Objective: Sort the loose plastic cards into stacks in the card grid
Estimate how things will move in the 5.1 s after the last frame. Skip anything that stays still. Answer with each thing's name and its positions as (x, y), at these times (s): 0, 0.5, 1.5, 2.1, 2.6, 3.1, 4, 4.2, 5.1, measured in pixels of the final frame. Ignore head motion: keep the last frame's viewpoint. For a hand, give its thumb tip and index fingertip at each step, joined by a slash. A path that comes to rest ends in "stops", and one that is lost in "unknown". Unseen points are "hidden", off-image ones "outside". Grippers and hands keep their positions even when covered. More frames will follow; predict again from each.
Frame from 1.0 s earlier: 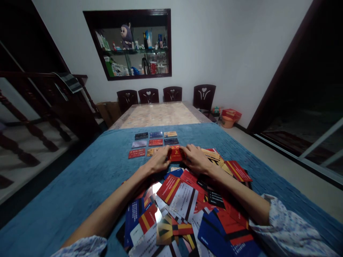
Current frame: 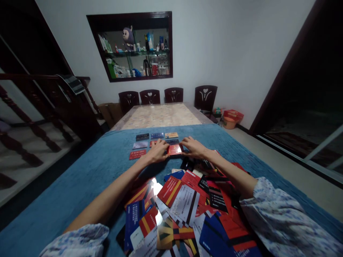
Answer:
black card stack: (188, 164) (188, 164) (188, 164) (188, 164) (188, 164) (188, 162) (183, 161) (182, 161) (181, 157)
left hand: (168, 156)/(169, 150) (168, 155)/(167, 154) (167, 155)/(168, 155) (167, 155)/(168, 153) (170, 159)/(172, 158) (176, 166)/(178, 167) (181, 168)/(178, 167) (175, 164)/(177, 166) (171, 160)/(177, 157)
right hand: (182, 154)/(180, 148) (180, 154)/(180, 151) (181, 154)/(180, 151) (182, 152)/(179, 147) (195, 155)/(185, 154) (200, 160)/(186, 159) (189, 159)/(187, 159) (189, 157)/(185, 158) (190, 156)/(184, 152)

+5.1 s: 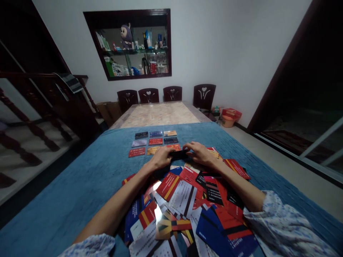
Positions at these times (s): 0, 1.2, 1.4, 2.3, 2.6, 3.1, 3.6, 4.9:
black card stack: (180, 154) (179, 150) (181, 150) (178, 154) (177, 156) (177, 155) (176, 155) (170, 140)
left hand: (169, 157)/(176, 154) (172, 156)/(174, 155) (173, 156)/(175, 155) (169, 155)/(175, 150) (168, 156)/(173, 153) (166, 160)/(172, 153) (170, 161)/(172, 153) (164, 146)/(166, 141)
right hand: (188, 153)/(183, 149) (186, 147)/(186, 148) (186, 145)/(183, 145) (183, 152)/(179, 150) (184, 153)/(180, 151) (185, 159)/(179, 149) (185, 160)/(178, 148) (178, 144)/(174, 138)

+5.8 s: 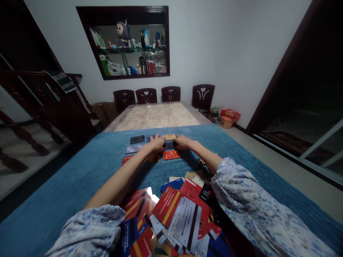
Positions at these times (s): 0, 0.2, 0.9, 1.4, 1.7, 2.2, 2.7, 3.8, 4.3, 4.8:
gold card stack: (216, 164) (216, 164) (216, 164) (216, 164) (216, 164) (216, 164) (218, 164) (220, 167) stops
right hand: (176, 149)/(173, 143) (176, 149)/(174, 143) (177, 148)/(174, 144) (189, 144)/(183, 142) (200, 148)/(197, 150) (216, 160)/(214, 161) (215, 167)/(216, 166) (214, 167)/(214, 166) (216, 166)/(216, 167) (219, 163)/(213, 162)

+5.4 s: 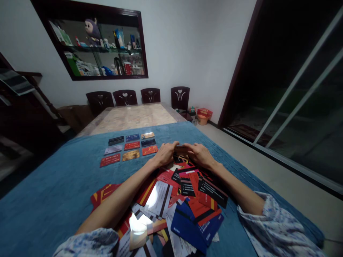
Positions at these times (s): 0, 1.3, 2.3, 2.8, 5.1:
gold card stack: (182, 150) (178, 153) (168, 150) (157, 143) (147, 135)
left hand: (172, 153)/(179, 146) (171, 160)/(174, 151) (163, 157)/(164, 151) (153, 151)/(153, 147) (144, 142)/(144, 141)
right hand: (189, 152)/(183, 146) (185, 157)/(180, 147) (176, 155)/(174, 149) (165, 149)/(164, 145) unknown

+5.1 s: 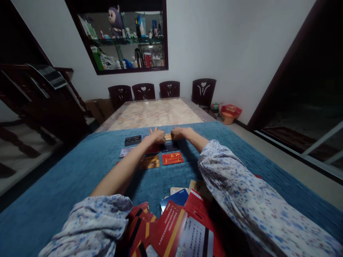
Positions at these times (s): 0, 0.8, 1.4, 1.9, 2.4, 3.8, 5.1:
red cards with white text and striped backs: (260, 191) (260, 191) (260, 191) (260, 191) (260, 191) (246, 190) (245, 184)
left hand: (163, 143)/(163, 141) (164, 138)/(167, 135) (175, 145)/(177, 146) (203, 161)/(206, 162) (244, 187)/(257, 184) (233, 190)/(229, 188) (234, 188)/(240, 176)

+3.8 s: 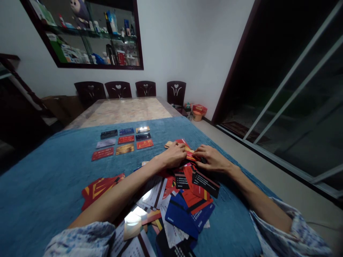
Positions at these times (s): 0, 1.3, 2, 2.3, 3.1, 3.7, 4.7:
red cards with white text and striped backs: (192, 157) (191, 153) (190, 152) (190, 151) (186, 153) (177, 154) (148, 150)
left hand: (185, 159)/(184, 159) (184, 157)/(188, 149) (178, 155)/(185, 149) (179, 155)/(184, 148) (176, 158)/(182, 147) (169, 161)/(172, 152) (139, 159)/(143, 152)
right hand: (196, 161)/(192, 161) (198, 154)/(191, 149) (196, 153)/(189, 147) (194, 156)/(188, 146) (190, 159)/(187, 148) (182, 161)/(179, 152) (154, 157)/(153, 149)

